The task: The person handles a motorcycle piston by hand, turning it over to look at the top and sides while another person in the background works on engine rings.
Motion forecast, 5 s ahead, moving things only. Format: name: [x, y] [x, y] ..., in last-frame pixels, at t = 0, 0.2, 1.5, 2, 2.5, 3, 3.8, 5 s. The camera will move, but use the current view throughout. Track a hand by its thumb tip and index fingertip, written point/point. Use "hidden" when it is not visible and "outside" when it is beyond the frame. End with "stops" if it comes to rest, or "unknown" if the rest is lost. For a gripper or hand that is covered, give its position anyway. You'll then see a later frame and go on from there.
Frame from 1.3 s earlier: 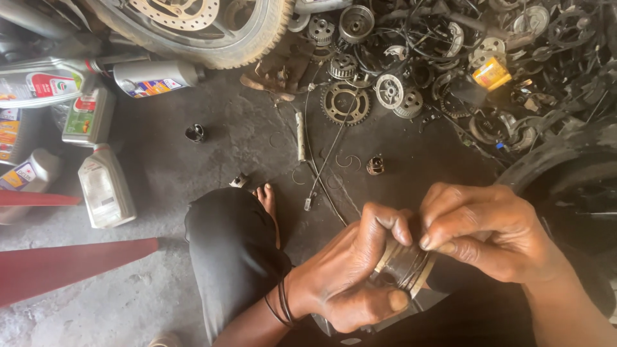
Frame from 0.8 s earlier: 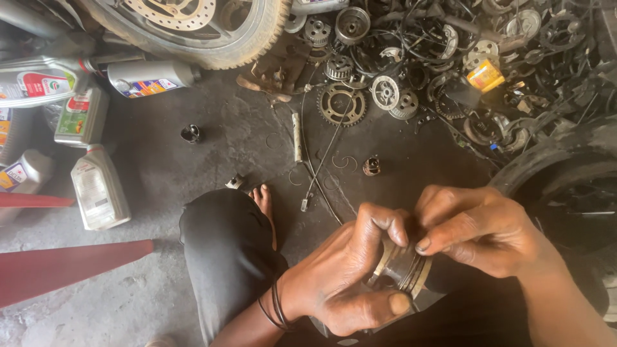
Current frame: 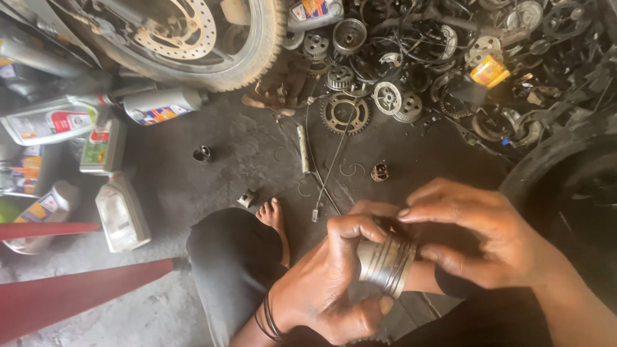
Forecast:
grooved metal motorcycle piston: [387, 261] [394, 256] [388, 229] [391, 236] [387, 239] [379, 239] [382, 250] [375, 224]
left hand: [383, 301]/[375, 234] [386, 295]/[376, 222] [382, 244]/[387, 208] [375, 242]/[392, 215] [368, 242]/[381, 216] [358, 244]/[371, 221] [369, 268]/[366, 222] [344, 187]/[390, 194]
right hand: [432, 256]/[409, 218] [433, 261]/[413, 224] [414, 252]/[428, 236] [418, 274]/[434, 250] [413, 273]/[431, 254] [404, 268]/[422, 246] [415, 277]/[397, 219] [435, 207]/[424, 172]

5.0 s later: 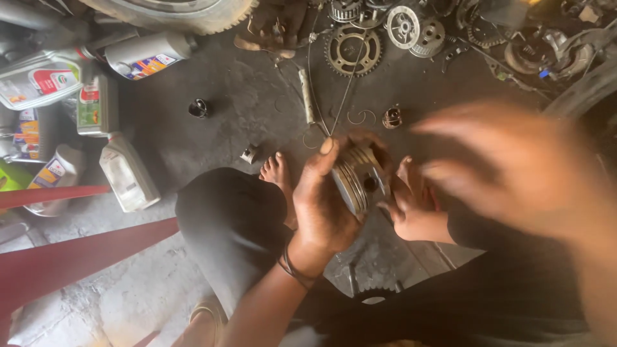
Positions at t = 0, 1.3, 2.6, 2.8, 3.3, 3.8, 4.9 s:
grooved metal motorcycle piston: [361, 181] [420, 161] [452, 185] [443, 183] [447, 177] [440, 176] [456, 190]
left hand: [324, 141]/[379, 148] [364, 132]/[429, 116] [392, 142]/[477, 147] [379, 143]/[456, 139] [390, 142]/[453, 135] [387, 140]/[452, 137] [401, 179]/[454, 150]
right hand: [432, 160]/[420, 121] [420, 205]/[478, 169] [437, 221]/[504, 206] [437, 223]/[490, 195] [455, 210]/[501, 174] [455, 209]/[493, 171] [473, 221]/[506, 217]

